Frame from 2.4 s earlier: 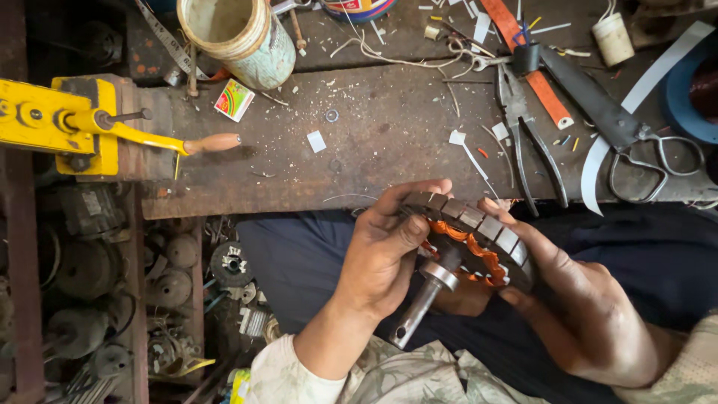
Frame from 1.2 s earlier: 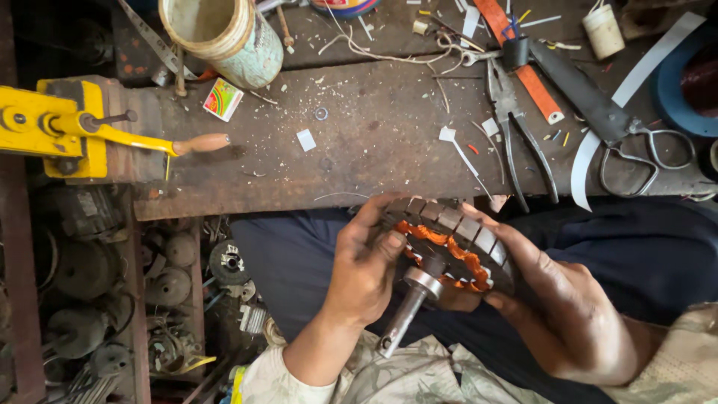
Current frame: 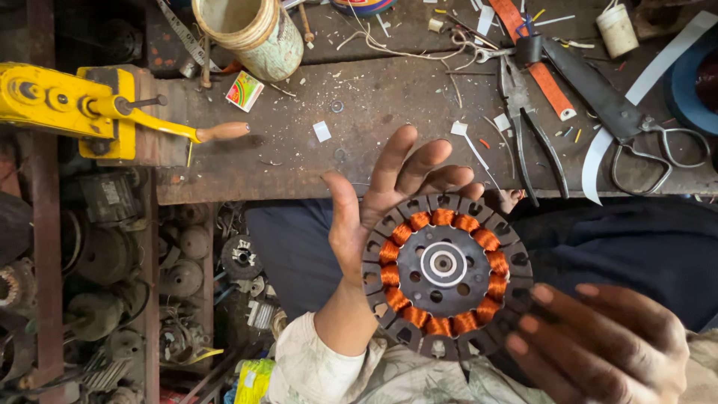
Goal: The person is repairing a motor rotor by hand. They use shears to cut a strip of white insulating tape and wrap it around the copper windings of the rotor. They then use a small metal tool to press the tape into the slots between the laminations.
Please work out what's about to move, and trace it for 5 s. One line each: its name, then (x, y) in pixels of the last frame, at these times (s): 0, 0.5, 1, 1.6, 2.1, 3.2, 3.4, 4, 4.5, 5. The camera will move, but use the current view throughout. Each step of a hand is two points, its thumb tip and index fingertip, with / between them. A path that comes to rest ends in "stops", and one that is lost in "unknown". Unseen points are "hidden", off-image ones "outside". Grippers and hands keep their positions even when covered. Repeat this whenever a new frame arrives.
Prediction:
motor rotor with copper windings: (444, 272) (450, 261) (462, 252) (462, 250) (471, 253) (485, 252) (484, 255) (461, 270) (475, 268) (500, 260)
left hand: (327, 174)/(412, 145) (334, 173)/(421, 139) (330, 193)/(413, 150) (368, 173)/(442, 148) (391, 183)/(474, 167) (407, 200)/(493, 208) (404, 203)/(490, 209) (373, 201)/(450, 198) (366, 195)/(444, 187) (390, 191)/(452, 208)
right hand: (516, 333)/(508, 342) (528, 321)/(529, 314) (534, 275)/(547, 280) (515, 292)/(547, 284) (504, 282)/(543, 251) (534, 263)/(565, 226) (534, 273)/(564, 233) (523, 332)/(537, 305) (531, 306)/(561, 292) (540, 288)/(597, 263)

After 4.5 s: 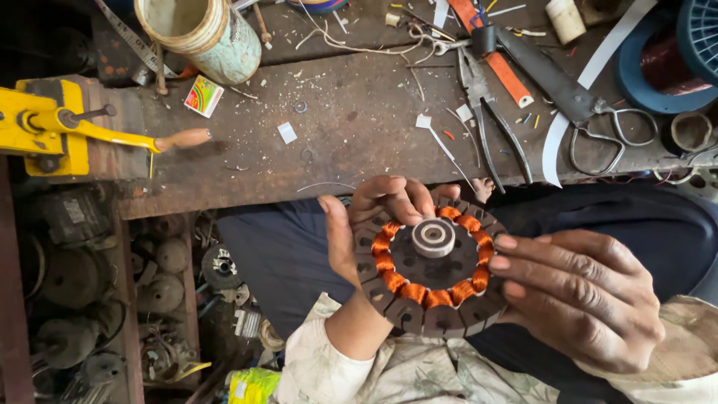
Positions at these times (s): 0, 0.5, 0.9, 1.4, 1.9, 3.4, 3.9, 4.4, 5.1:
motor rotor with copper windings: (434, 264) (458, 253) (442, 238) (407, 156) (403, 139) (398, 124) (400, 122) (402, 118) (386, 109)
large metal shears: (577, 103) (577, 103) (577, 103) (577, 103) (577, 103) (604, 49) (651, 65) (553, 156) (608, 133)
left hand: (323, 199)/(395, 185) (348, 192)/(409, 204) (339, 194)/(384, 204) (332, 127)/(367, 129) (411, 160)/(389, 118) (404, 133)/(396, 94) (406, 132)/(394, 94) (409, 140)/(402, 89) (404, 127)/(378, 84)
right hand: (493, 297)/(519, 280) (499, 278)/(548, 248) (495, 246)/(522, 211) (452, 163)/(454, 137) (436, 141)/(436, 112) (561, 34)/(571, 20) (613, 62)/(607, 38) (465, 179)/(438, 134) (517, 142)/(481, 102)

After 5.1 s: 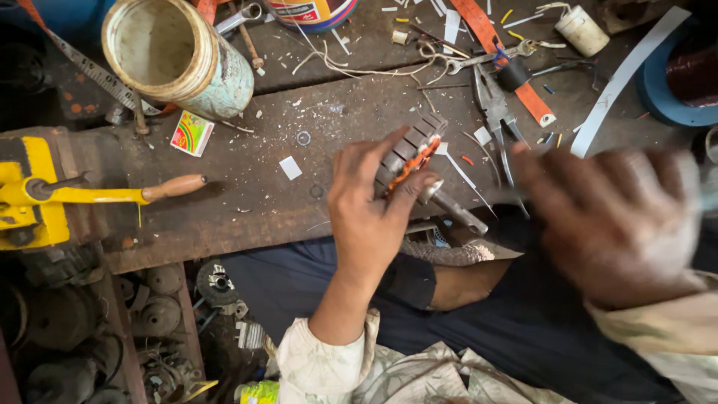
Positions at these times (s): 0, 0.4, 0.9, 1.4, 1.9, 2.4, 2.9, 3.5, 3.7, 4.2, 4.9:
motor rotor with copper windings: (409, 157) (402, 150) (441, 161) (443, 172) (428, 166) (426, 160) (426, 161) (426, 160) (425, 161) (418, 172) (404, 169)
large metal shears: (679, 196) (682, 184) outside outside (658, 199) (600, 224) (594, 225) (596, 223) (595, 222) (592, 218) (608, 212)
left hand: (431, 176)/(400, 130) (436, 168)/(384, 124) (453, 164)/(431, 135) (453, 174)/(437, 145) (448, 182)/(420, 140) (444, 168)/(422, 134) (447, 161)/(419, 134) (443, 165)/(417, 135) (445, 163)/(417, 135) (424, 187)/(412, 135) (409, 179)/(397, 135)
right hand: (567, 200)/(528, 155) (643, 204)/(612, 148) outside outside (508, 209)/(495, 164) (486, 225)/(469, 177) (482, 219)/(468, 172) (481, 219)/(463, 170) (474, 214)/(462, 169) (477, 225)/(458, 173) (493, 216)/(469, 169)

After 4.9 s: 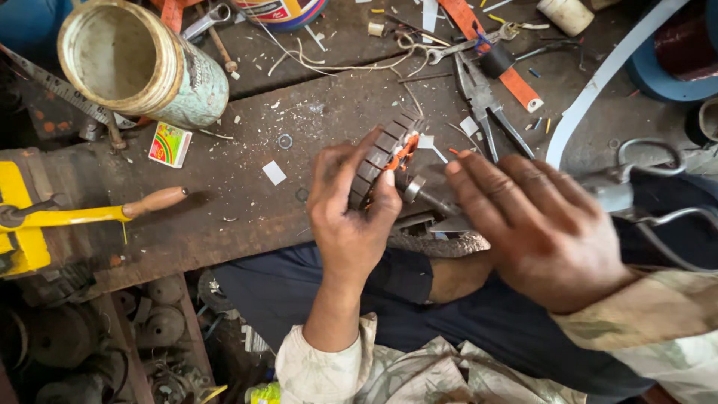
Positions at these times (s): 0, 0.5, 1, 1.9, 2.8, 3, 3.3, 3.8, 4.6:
motor rotor with copper windings: (387, 165) (408, 165) (409, 163) (402, 167) stops
large metal shears: (600, 195) (606, 178) (602, 182) (580, 197) (603, 125) (598, 129) (594, 127) (592, 140) (567, 118)
left hand: (393, 175)/(376, 131) (416, 185)/(401, 134) (417, 184)/(402, 132) (402, 192)/(398, 138) (403, 195)/(396, 139) (408, 195)/(399, 140) (406, 195)/(402, 140) (405, 193)/(402, 141) (413, 196)/(398, 146)
right hand: (482, 208)/(453, 162) (477, 208)/(449, 164) (477, 211)/(451, 165) (467, 224)/(442, 176) (515, 156)/(463, 135) (525, 161)/(462, 139) (519, 158)/(460, 137) (520, 192)/(463, 152) (519, 168)/(447, 145)

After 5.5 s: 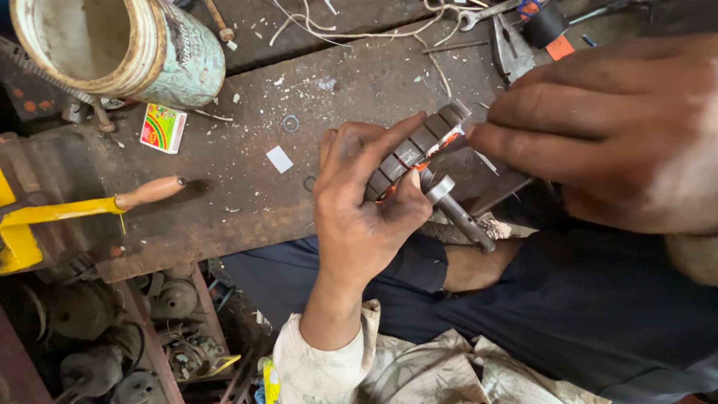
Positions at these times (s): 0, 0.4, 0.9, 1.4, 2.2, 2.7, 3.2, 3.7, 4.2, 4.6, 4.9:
motor rotor with copper windings: (417, 153) (417, 151) (423, 149) (412, 141) (424, 145) (424, 144) (423, 152) (438, 169) (431, 172) (421, 155) (429, 153)
large metal shears: (651, 95) (650, 73) (677, 132) (665, 158) (665, 159) (657, 161) (666, 165) outside (679, 30) (672, 60) (672, 60)
left hand: (420, 185)/(412, 126) (420, 187)/(412, 123) (428, 184)/(419, 121) (414, 169)/(404, 110) (428, 173)/(416, 116) (428, 176)/(418, 114) (423, 178)/(420, 114) (434, 191)/(431, 113) (428, 185)/(410, 148) (422, 174)/(403, 139) (432, 174)/(417, 131)
right hand: (575, 164)/(486, 138) (562, 176)/(470, 141) (500, 200)/(478, 155) (472, 182)/(470, 162) (492, 182)/(476, 153) (495, 185)/(478, 154) (505, 211)/(479, 161) (708, 26)/outside outside (506, 136)/(503, 108) (483, 145)/(476, 110)

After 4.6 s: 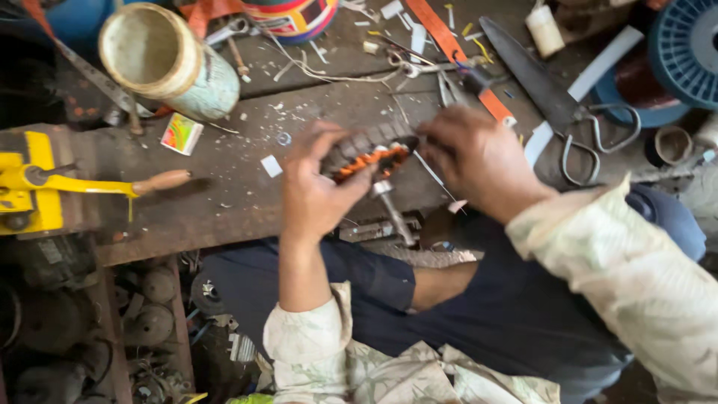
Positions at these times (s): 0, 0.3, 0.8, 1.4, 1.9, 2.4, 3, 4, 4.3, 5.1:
motor rotor with copper windings: (369, 155) (378, 157) (383, 159) (382, 161) (383, 166) (384, 166) (386, 167) (387, 159) (382, 147) (371, 139)
small piece of white insulating tape: hidden hidden hidden hidden (395, 177) (399, 177) (396, 179) (395, 166) (390, 149) (381, 148)
left hand: (368, 166)/(354, 136) (374, 165)/(362, 131) (393, 172)/(373, 139) (389, 178)/(377, 139) (383, 180)/(379, 146) (386, 181)/(379, 146) (389, 182)/(382, 145) (391, 173)/(369, 162) (379, 167)/(379, 157) (374, 158)/(364, 149)
right hand: (433, 149)/(429, 128) (421, 159)/(416, 134) (433, 167)/(430, 155) (399, 186)/(397, 170) (413, 187)/(404, 173) (412, 181)/(408, 173) (409, 202)/(400, 182) (408, 176)/(405, 163) (404, 157)/(403, 142) (393, 159)/(392, 146)

